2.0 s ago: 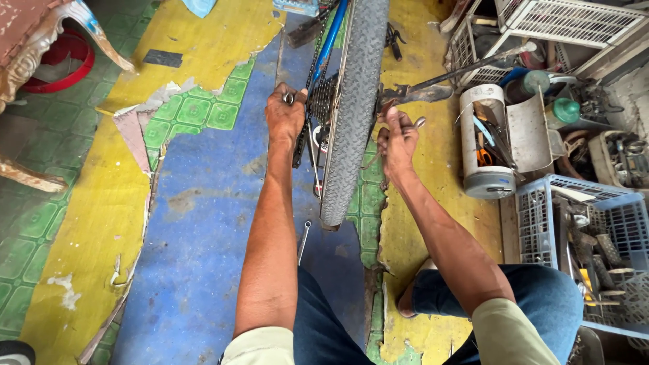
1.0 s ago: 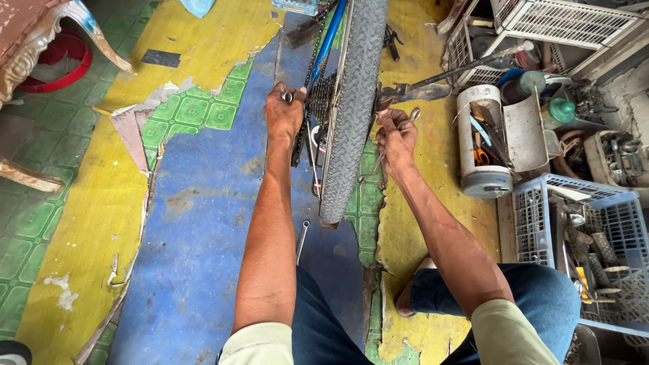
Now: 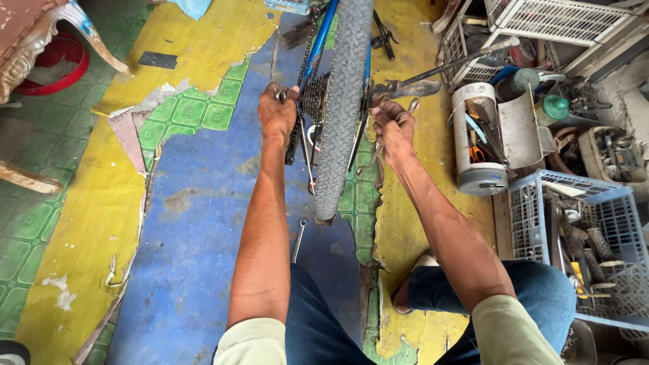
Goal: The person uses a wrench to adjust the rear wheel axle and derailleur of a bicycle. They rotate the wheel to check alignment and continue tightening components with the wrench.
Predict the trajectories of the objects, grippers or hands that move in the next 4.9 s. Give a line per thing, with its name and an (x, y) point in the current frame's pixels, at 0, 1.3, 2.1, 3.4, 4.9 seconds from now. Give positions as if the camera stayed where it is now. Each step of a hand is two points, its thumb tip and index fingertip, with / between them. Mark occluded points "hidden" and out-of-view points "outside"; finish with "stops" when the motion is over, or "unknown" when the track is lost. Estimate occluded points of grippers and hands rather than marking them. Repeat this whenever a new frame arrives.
silver combination wrench: (281, 97) (280, 89) (282, 98) (344, 87) (343, 91)
dark offset ring wrench: (387, 138) (400, 130) (380, 137) (369, 138) (377, 120)
black bicycle kickstand: (440, 71) (440, 71) (440, 71) (416, 42) (411, 41)
left hand: (295, 90)/(287, 96) (300, 60)/(292, 88) (362, 42)/(322, 2) (402, 49)/(401, 49) (404, 50)/(401, 51)
right hand: (373, 110)/(375, 109) (388, 108)/(390, 109) (366, 106)/(368, 103) (353, 117)/(355, 125) (355, 118)/(358, 116)

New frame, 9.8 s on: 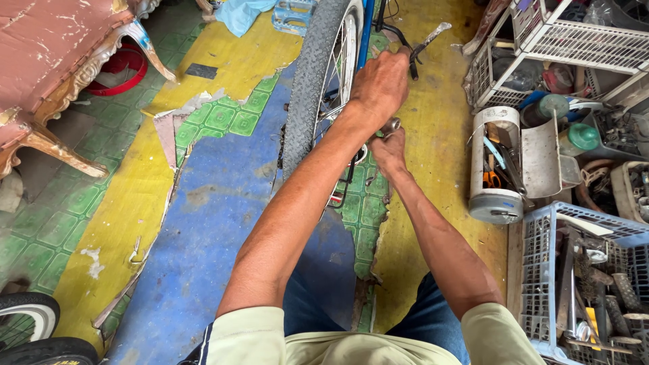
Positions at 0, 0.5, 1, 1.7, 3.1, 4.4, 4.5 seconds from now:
dark offset ring wrench: (388, 129) (386, 130) (388, 134) (385, 157) (387, 165) (384, 149) (382, 148)
right hand: (369, 134)/(369, 129) (363, 134)/(365, 133) (371, 132)/(371, 131) (377, 134)/(372, 134) (370, 141)/(367, 144) (364, 139)/(365, 141) (361, 139)/(365, 139)

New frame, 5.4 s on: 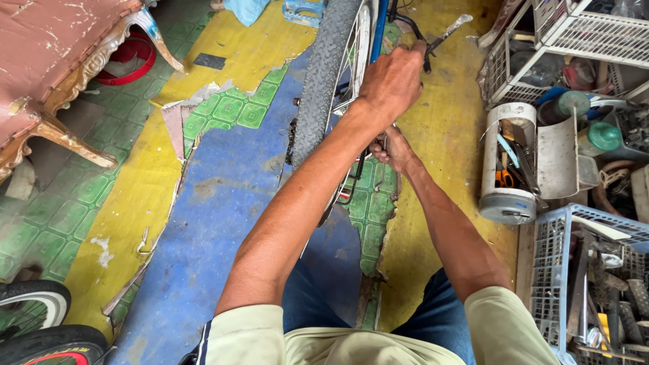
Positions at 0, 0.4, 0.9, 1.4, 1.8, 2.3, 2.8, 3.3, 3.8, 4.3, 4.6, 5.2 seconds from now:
silver combination wrench: (351, 101) (351, 103) (354, 102) (356, 102) (353, 106) (372, 97) (392, 87) (414, 76) (424, 78) (426, 74) (424, 64) (421, 64)
black bicycle kickstand: (420, 57) (420, 58) (422, 61) (426, 65) (430, 72) (422, 75) (419, 69) (416, 68) (426, 76) (429, 73) (423, 66) (419, 66)
left hand: (404, 73)/(413, 53) (408, 77)/(413, 55) (411, 78)/(416, 58) (411, 80)/(419, 64) (418, 83)/(426, 69) (409, 89)/(420, 73) (408, 85)/(416, 65) (407, 82)/(412, 65) (422, 91)/(423, 73) (429, 80)/(432, 59) (429, 65)/(435, 40) (427, 65)/(431, 41)
right hand: (381, 119)/(374, 139) (379, 118)/(375, 138) (376, 116)/(376, 129) (376, 115)/(375, 125) (376, 115)/(377, 124) (379, 119)/(378, 127) (373, 119)/(372, 133) (375, 121)/(371, 128) (377, 120)/(379, 128) (376, 122)/(375, 131) (374, 119)/(375, 126) (376, 118)/(380, 126)

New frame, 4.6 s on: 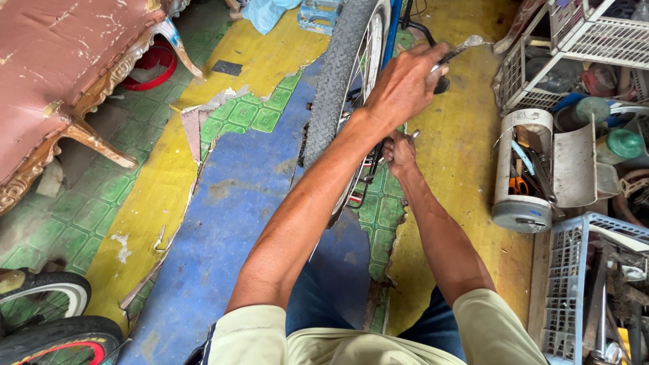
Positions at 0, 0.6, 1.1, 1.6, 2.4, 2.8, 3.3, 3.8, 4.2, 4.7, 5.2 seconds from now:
silver combination wrench: (434, 70) (431, 70) (433, 65) (430, 71) (442, 85) (438, 136) (396, 205) (370, 245) (369, 257) (373, 255) (393, 228)
dark offset ring wrench: (398, 149) (397, 147) (398, 148) (395, 146) (444, 168) (468, 192) (451, 228) (439, 267) (443, 273) (422, 246) (418, 206)
black bicycle kickstand: (433, 72) (428, 72) (431, 66) (426, 71) (453, 87) (446, 145) (429, 190) (432, 237) (432, 244) stops
left hand: (439, 71)/(445, 46) (437, 71)/(441, 47) (442, 66)/(443, 41) (441, 72)/(440, 48) (458, 88)/(449, 69) (455, 137)/(442, 136) (436, 172)/(422, 183) (394, 203)/(388, 217) (390, 216)/(385, 225) (394, 215)/(390, 229) (397, 179)/(400, 189)
right hand: (385, 124)/(386, 131) (387, 123)/(391, 131) (388, 121)/(390, 132) (376, 116)/(380, 118) (449, 130)/(448, 139) (469, 154)/(464, 169) (421, 205)/(424, 207) (421, 235)/(428, 247) (435, 239)/(436, 246) (414, 219)/(410, 221) (409, 177)/(406, 173)

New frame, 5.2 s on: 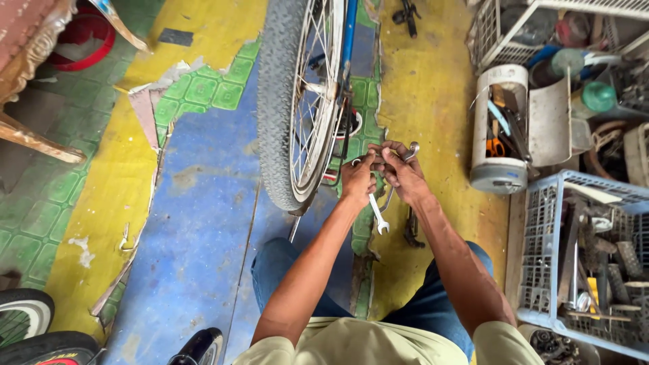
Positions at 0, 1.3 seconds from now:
silver combination wrench: (373, 203) (371, 160)
dark offset ring wrench: (398, 179) (397, 132)
left hand: (374, 152)/(377, 162) (359, 103)/(357, 106)
right hand: (387, 149)/(383, 145) (369, 110)/(369, 99)

